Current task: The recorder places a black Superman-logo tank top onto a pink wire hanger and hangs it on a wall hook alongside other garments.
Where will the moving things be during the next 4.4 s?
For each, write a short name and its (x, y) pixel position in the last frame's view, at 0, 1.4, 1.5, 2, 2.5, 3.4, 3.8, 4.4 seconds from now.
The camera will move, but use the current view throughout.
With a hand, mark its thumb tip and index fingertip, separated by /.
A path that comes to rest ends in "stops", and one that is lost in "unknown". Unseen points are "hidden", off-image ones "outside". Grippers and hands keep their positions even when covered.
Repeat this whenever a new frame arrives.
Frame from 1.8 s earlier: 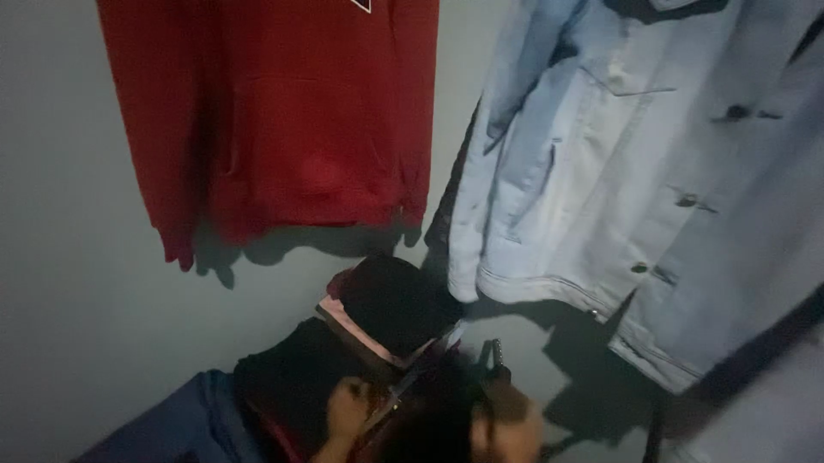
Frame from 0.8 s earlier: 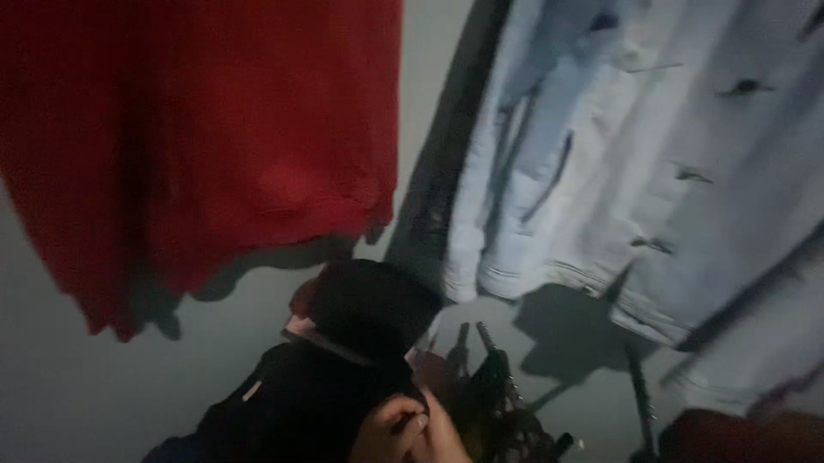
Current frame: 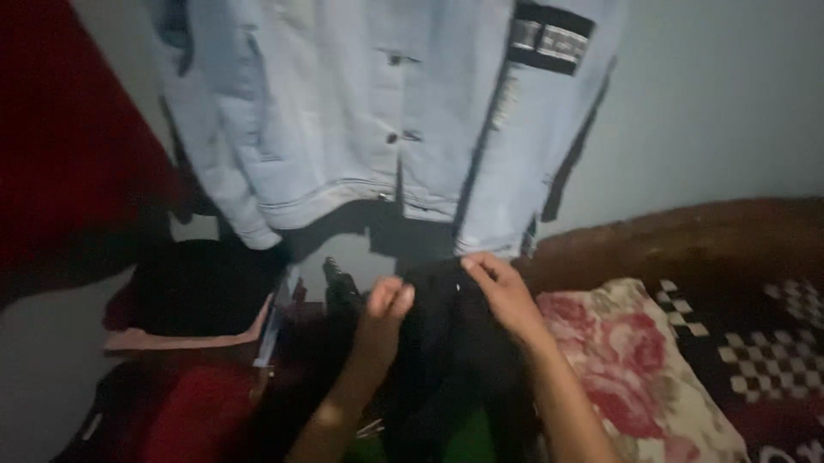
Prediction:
black Superman-logo tank top: (448, 354) (578, 321) (570, 329) (469, 404) (487, 337) (511, 317) (525, 324) (696, 372)
left hand: (409, 293)/(407, 301) (508, 297)/(497, 297) (496, 275)/(498, 271) (485, 340)/(498, 330) (467, 314)/(476, 306) (499, 296)/(509, 287) (521, 296)/(531, 278) (747, 325)/(775, 319)
right hand: (469, 266)/(464, 271) (617, 213)/(615, 215) (598, 244)/(592, 226) (503, 375)/(505, 384) (473, 342)/(473, 346) (490, 317)/(481, 323) (547, 291)/(544, 288) (791, 364)/(741, 360)

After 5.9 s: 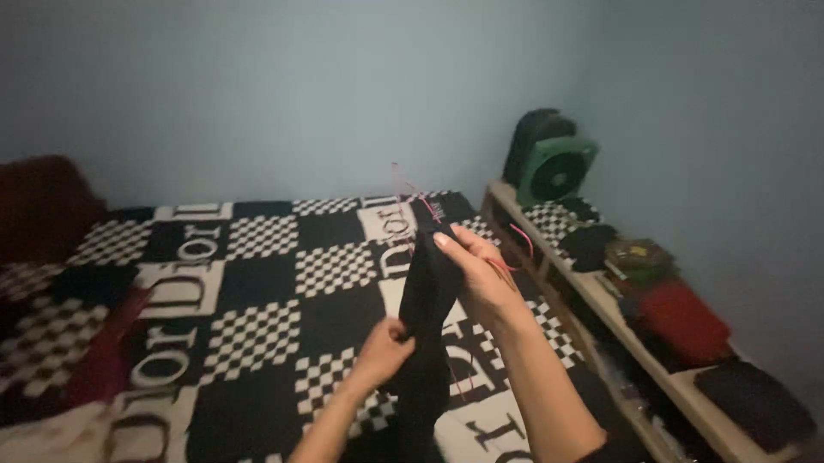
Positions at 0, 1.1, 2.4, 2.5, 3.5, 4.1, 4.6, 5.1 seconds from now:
black Superman-logo tank top: (425, 347) (491, 294) (470, 314) (468, 315) (422, 329) (419, 317) (401, 324) (434, 345)
pink wire hanger: (457, 251) (565, 215) (567, 224) (559, 238) (460, 276) (505, 280) (432, 322) (473, 287)
left hand: (415, 337)/(402, 329) (438, 242)/(444, 241) (456, 255)/(451, 258) (453, 251)/(444, 249) (405, 301)/(397, 302) (354, 287)/(362, 275) (386, 274)/(398, 270) (398, 341)/(398, 333)
right hand: (441, 238)/(431, 237) (552, 205)/(540, 204) (531, 242)/(526, 240) (529, 250)/(526, 247) (468, 286)/(461, 283) (481, 289)/(489, 299) (415, 332)/(418, 310) (475, 291)/(470, 296)

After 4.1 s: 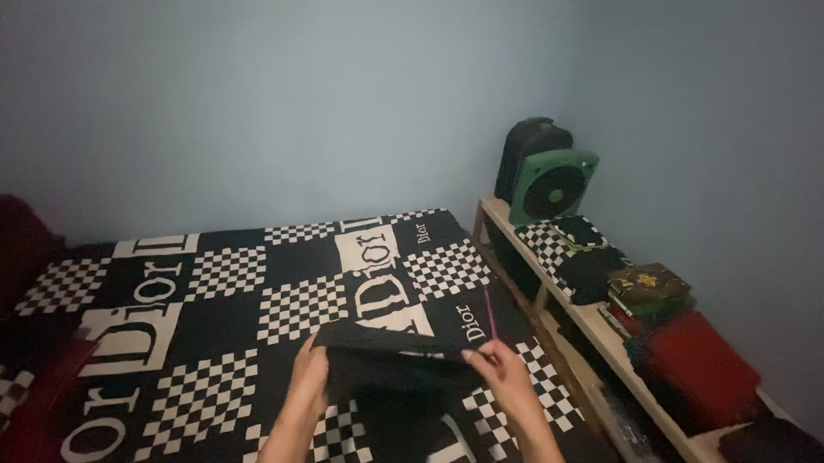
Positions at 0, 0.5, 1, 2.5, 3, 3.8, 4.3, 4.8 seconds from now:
black Superman-logo tank top: (399, 383) (377, 397) (416, 421) (410, 406) (424, 414) (423, 395) (387, 415) (437, 386)
pink wire hanger: (496, 341) (413, 391) (460, 344) (416, 341) (435, 332) (511, 317) (406, 372) (474, 313)
left hand: (325, 348)/(336, 330) (358, 339)/(373, 331) (372, 422)/(374, 406) (391, 391)/(384, 395) (416, 397)/(408, 378) (384, 345)/(390, 348) (381, 340)/(375, 334) (401, 412)/(397, 393)
right hand: (469, 351)/(478, 363) (394, 406)/(398, 375) (463, 350)/(458, 355) (414, 342)/(408, 359) (445, 328)/(437, 329) (479, 336)/(481, 352) (398, 382)/(402, 376) (467, 309)/(471, 315)

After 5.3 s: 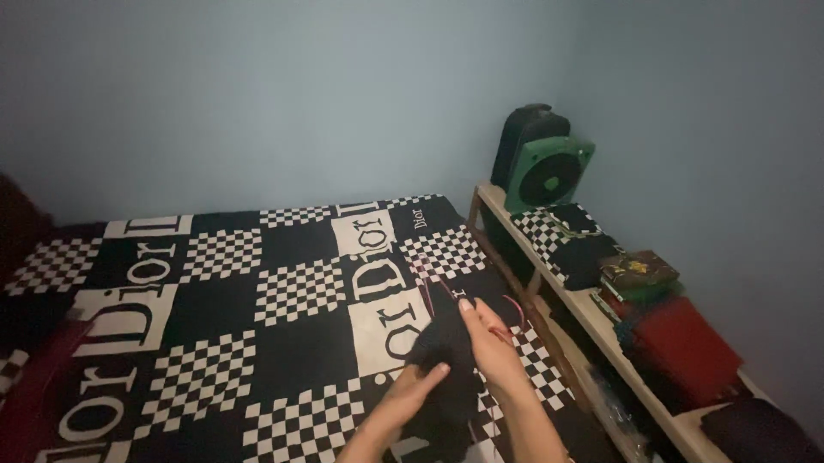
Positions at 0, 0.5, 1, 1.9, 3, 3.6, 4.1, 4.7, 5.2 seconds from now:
black Superman-logo tank top: (447, 379) (445, 394) (395, 395) (450, 364) (417, 403) (417, 358) (434, 382) (379, 352) (383, 363)
pink wire hanger: (466, 311) (510, 313) (467, 344) (490, 288) (450, 316) (505, 311) (447, 291) (423, 366) (423, 325)
left hand: (440, 366)/(430, 379) (386, 338)/(389, 349) (390, 301)/(395, 310) (423, 389)/(409, 374) (424, 301)/(406, 311) (325, 273)/(309, 290) (440, 339)/(432, 310) (358, 260)/(361, 261) (397, 380)/(381, 378)
right hand: (469, 304)/(459, 309) (501, 318)/(511, 335) (434, 370)/(439, 351) (503, 281)/(496, 302) (432, 342)/(437, 331) (499, 322)/(501, 318) (442, 278)/(432, 275) (405, 371)/(415, 373) (401, 308)/(405, 330)

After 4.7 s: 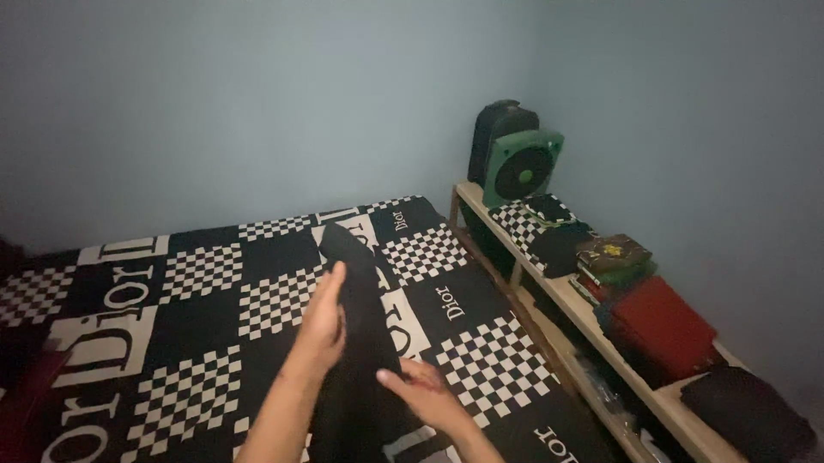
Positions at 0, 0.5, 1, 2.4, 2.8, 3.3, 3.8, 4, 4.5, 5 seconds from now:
black Superman-logo tank top: (360, 360) (364, 370) (367, 402) (393, 404) (408, 405) (417, 412) (400, 409) (382, 392) (418, 389) (395, 370)
pink wire hanger: (406, 370) (401, 330) (418, 328) (449, 320) (417, 323) (423, 329) (455, 293) (476, 287) (465, 308) (469, 317)
left hand: (334, 270)/(338, 271) (379, 387)/(363, 385) (334, 335)/(343, 329) (330, 344)/(337, 328) (376, 325)/(385, 307) (371, 412)/(361, 409) (305, 378)/(303, 360) (284, 349)/(283, 353) (348, 323)/(361, 325) (338, 304)/(358, 291)
right hand: (387, 376)/(399, 377) (379, 315)/(384, 337) (407, 326)/(397, 330) (446, 328)/(440, 337) (416, 342)/(409, 339) (412, 330)/(401, 314) (464, 304)/(455, 292) (476, 296)/(461, 289) (459, 307)/(445, 302) (481, 316)/(479, 311)

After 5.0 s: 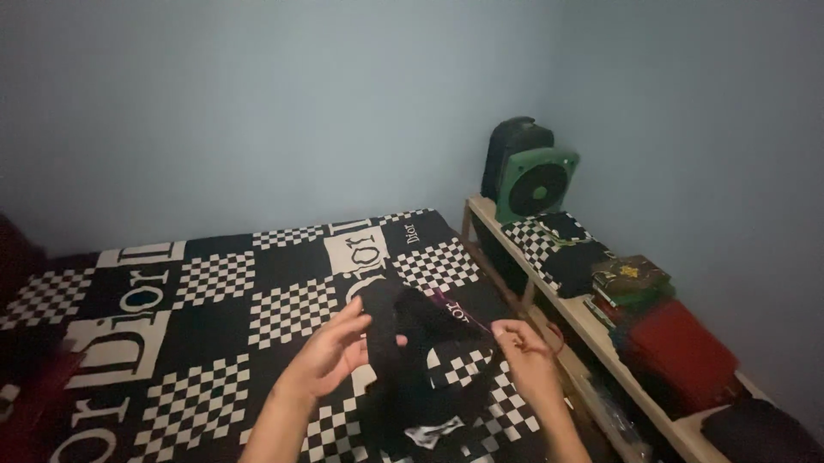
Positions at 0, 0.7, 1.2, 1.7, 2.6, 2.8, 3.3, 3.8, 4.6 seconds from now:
black Superman-logo tank top: (412, 379) (351, 379) (380, 406) (371, 399) (361, 398) (353, 397) (345, 400) (332, 399) (369, 397)
pink wire hanger: (487, 332) (447, 362) (437, 359) (446, 274) (429, 264) (416, 263) (403, 246) (396, 250) (402, 320)
left hand: (359, 312)/(379, 300) (355, 316)/(355, 290) (359, 320)/(365, 303) (357, 291)/(359, 285) (326, 280)/(331, 273) (310, 277)/(317, 269) (308, 270)/(320, 266) (298, 278)/(310, 272) (297, 308)/(305, 302)
right hand: (498, 331)/(497, 327) (462, 349)/(457, 339) (454, 339)/(451, 330) (437, 367)/(437, 364) (393, 420)/(397, 397) (401, 438)/(400, 412) (384, 433)/(389, 419) (376, 414)/(367, 422) (481, 334)/(470, 324)

